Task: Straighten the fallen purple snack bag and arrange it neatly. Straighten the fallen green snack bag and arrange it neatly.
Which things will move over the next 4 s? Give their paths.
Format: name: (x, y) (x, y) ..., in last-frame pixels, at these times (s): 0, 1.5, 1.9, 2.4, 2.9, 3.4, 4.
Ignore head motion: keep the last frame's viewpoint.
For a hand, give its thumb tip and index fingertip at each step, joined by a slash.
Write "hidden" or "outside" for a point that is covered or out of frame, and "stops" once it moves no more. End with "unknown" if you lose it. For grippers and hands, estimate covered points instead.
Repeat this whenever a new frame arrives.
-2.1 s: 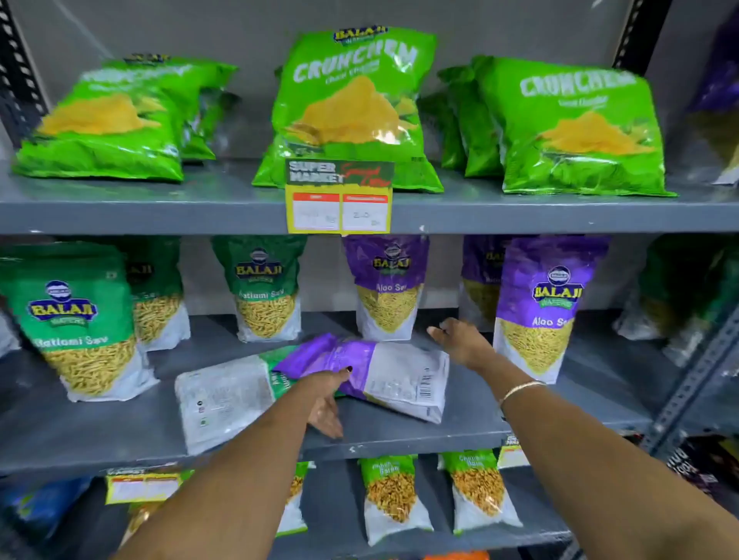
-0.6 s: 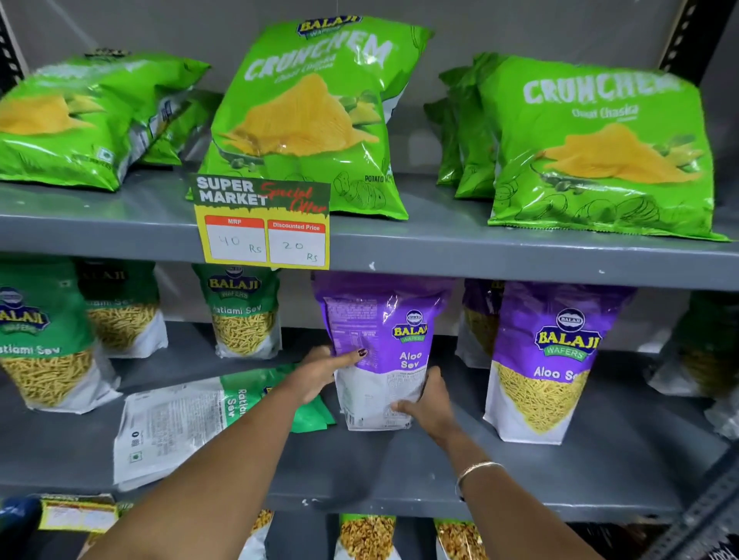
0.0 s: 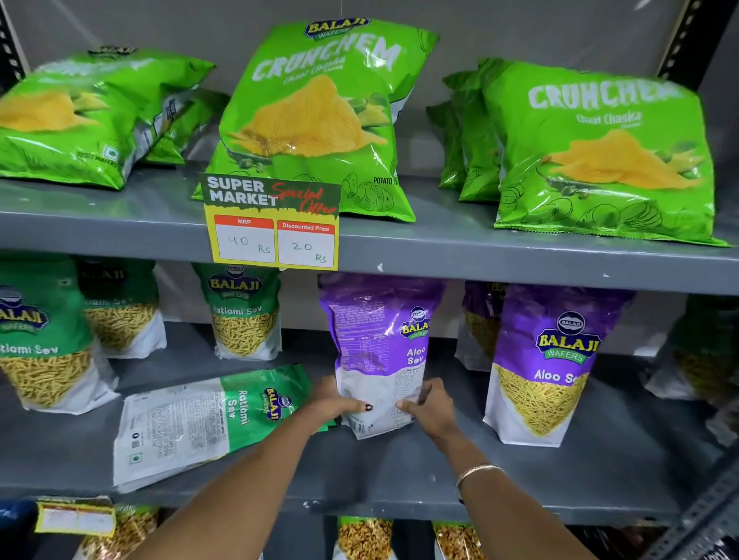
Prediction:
green Ratlami Sev bag: (214, 424) (214, 424) (214, 424) (221, 424) (216, 410) (226, 351) (215, 347)
left hand: (370, 415)/(361, 394) (353, 408)/(346, 379) (347, 408)/(330, 376) (179, 375)/(169, 379) (155, 416)/(137, 412) (178, 397)/(164, 375) (166, 419)/(184, 384)
right hand: (399, 406)/(422, 394) (403, 418)/(406, 384) (393, 425)/(401, 409) (258, 443)/(270, 470) (239, 405)/(237, 399) (235, 355)/(250, 340) (221, 401)/(234, 401)

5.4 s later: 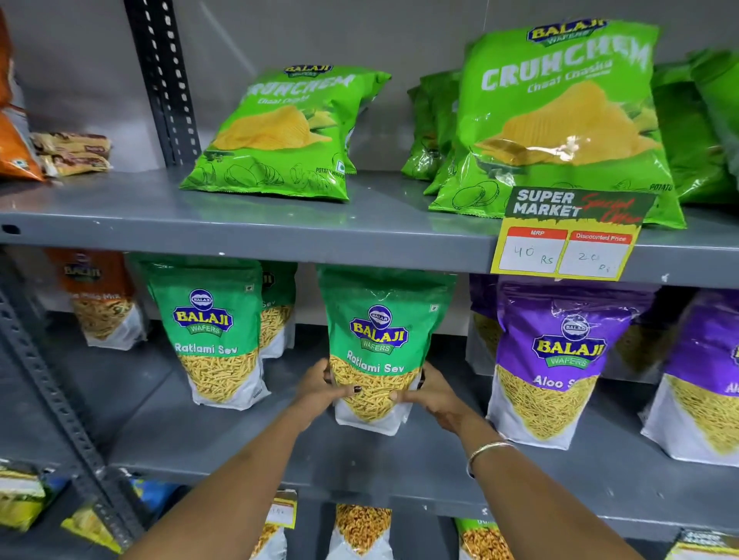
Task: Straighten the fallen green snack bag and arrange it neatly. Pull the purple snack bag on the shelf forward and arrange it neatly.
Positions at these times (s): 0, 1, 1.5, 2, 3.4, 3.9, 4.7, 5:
purple Aloo Sev bag: (558, 364) (558, 364) (558, 364) (558, 364) (558, 364) (558, 364) (553, 364) (571, 379)
green Ratlami Sev bag: (379, 349) (371, 346) (371, 346) (371, 346) (379, 382) (381, 387) (364, 388) (364, 388)
green Ratlami Sev bag: (210, 331) (217, 330) (192, 365) (191, 372) (182, 385) stops
left hand: (360, 395)/(347, 373) (199, 392)/(193, 373) (164, 430)/(161, 406) (151, 445)/(160, 416) (353, 450)/(330, 442) (356, 461)/(329, 433) (553, 428)/(516, 399) (566, 464)/(520, 428)
right hand: (394, 406)/(398, 372) (218, 385)/(242, 367) (195, 419)/(236, 399) (193, 426)/(241, 402) (385, 453)/(412, 405) (386, 462)/(414, 414) (565, 430)/(562, 408) (586, 456)/(576, 414)

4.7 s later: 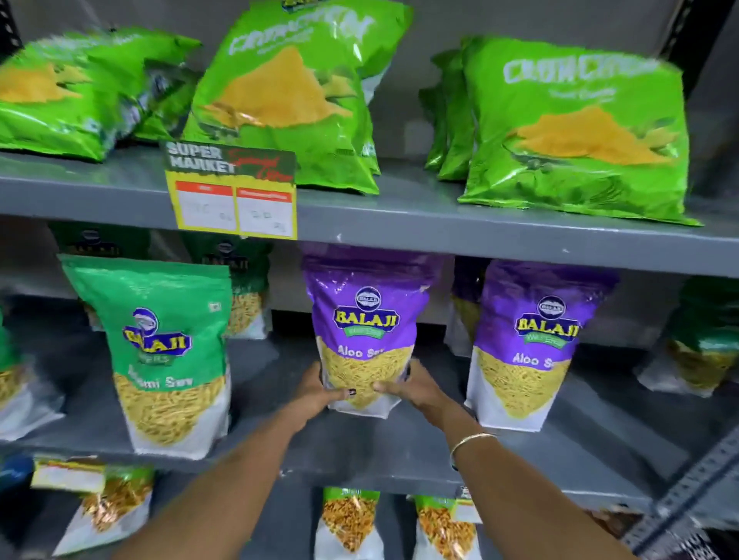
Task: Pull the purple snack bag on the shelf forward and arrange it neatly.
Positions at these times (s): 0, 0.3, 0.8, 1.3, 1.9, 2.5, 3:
purple Aloo Sev bag: (365, 335) (367, 347) (368, 373) stops
purple Aloo Sev bag: (533, 344) (533, 344) (533, 344) (533, 344) (533, 344) (517, 358) (536, 380)
left hand: (360, 394)/(340, 369) (356, 426)/(331, 395) (354, 451)/(328, 416) (353, 445)/(323, 413) (482, 460)/(468, 461) (538, 424)/(508, 405) (552, 454)/(514, 424)
right hand: (378, 398)/(380, 377) (383, 420)/(388, 382) (385, 446)/(391, 404) (381, 445)/(393, 409) (531, 424)/(566, 415) (545, 426)/(541, 397) (577, 467)/(560, 420)

